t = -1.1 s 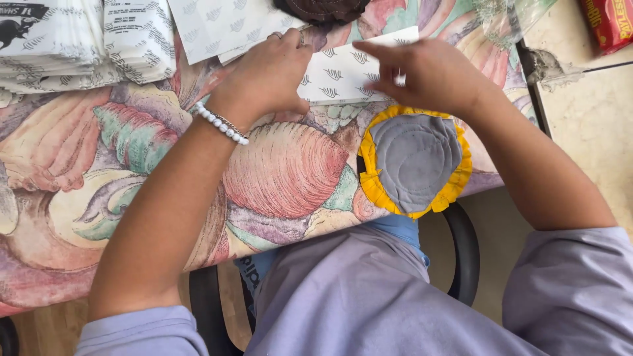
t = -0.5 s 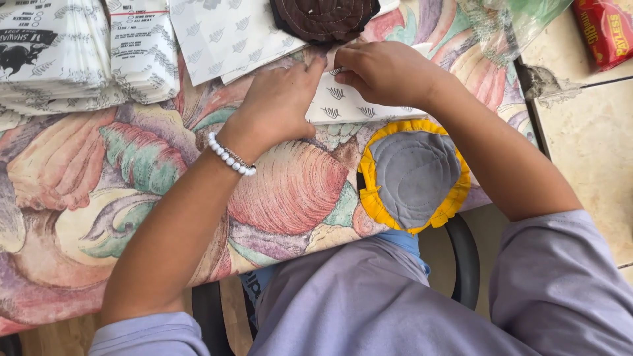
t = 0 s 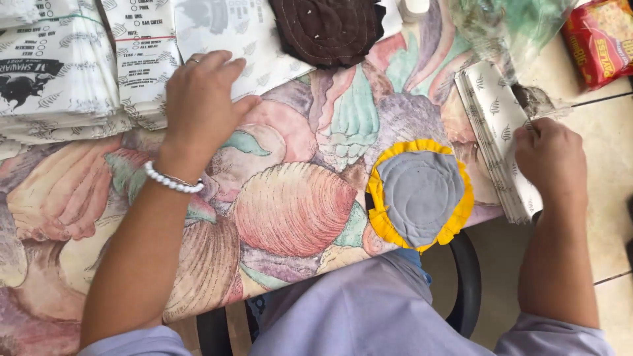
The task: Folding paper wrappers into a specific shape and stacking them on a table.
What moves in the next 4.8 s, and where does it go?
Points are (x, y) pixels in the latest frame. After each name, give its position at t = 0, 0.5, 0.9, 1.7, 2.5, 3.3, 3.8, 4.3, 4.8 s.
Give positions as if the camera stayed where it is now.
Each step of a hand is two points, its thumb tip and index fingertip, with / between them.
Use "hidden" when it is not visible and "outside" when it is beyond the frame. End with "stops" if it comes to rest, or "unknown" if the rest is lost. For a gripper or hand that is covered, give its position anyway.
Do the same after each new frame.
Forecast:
folded white paper wrapper with leaf print: (502, 133) (512, 147) stops
bunch of unfolded printed wrapper sheets: (228, 35) (228, 35) (224, 32) (223, 42) (226, 30) (251, 14) (216, 21) (203, 94) (226, 179)
left hand: (259, 102)/(247, 63) (250, 80)/(248, 62) (257, 94)/(248, 71) (258, 77)/(254, 77) (249, 73)/(247, 71) (185, 8)/(237, 25) (210, 15)/outside (132, 120)/(100, 96) (194, 216)/(180, 208)
right hand: (518, 128)/(529, 130) (271, 73)/(275, 71) (268, 54)/(300, 64) (260, 63)/(263, 34) (258, 74)/(259, 65) (275, 24)/outside (287, 42)/(282, 9) (285, 55)/outside (354, 136)/(387, 89)

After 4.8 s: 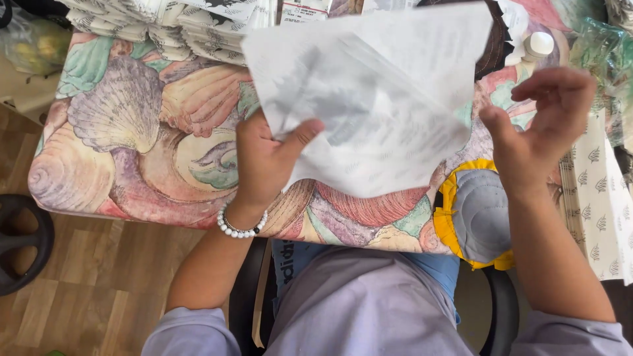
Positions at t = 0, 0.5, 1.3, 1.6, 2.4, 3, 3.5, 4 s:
bunch of unfolded printed wrapper sheets: (366, 99) (366, 137) (361, 154) (359, 151) (348, 123) (403, 57) stops
left hand: (322, 125)/(310, 118) (305, 129)/(274, 99) (298, 121)/(280, 130) (304, 133)/(253, 84) (301, 113)/(309, 104) (346, 45)/(336, 22) (338, 63)/(340, 46) (332, 58)/(322, 39)
right hand: (473, 110)/(520, 77) (396, 106)/(391, 98) (373, 100)/(378, 93) (358, 107)/(377, 99) (422, 101)/(437, 14) (456, 75)/(481, 43) (466, 72)/(496, 37) (468, 78)/(497, 43)

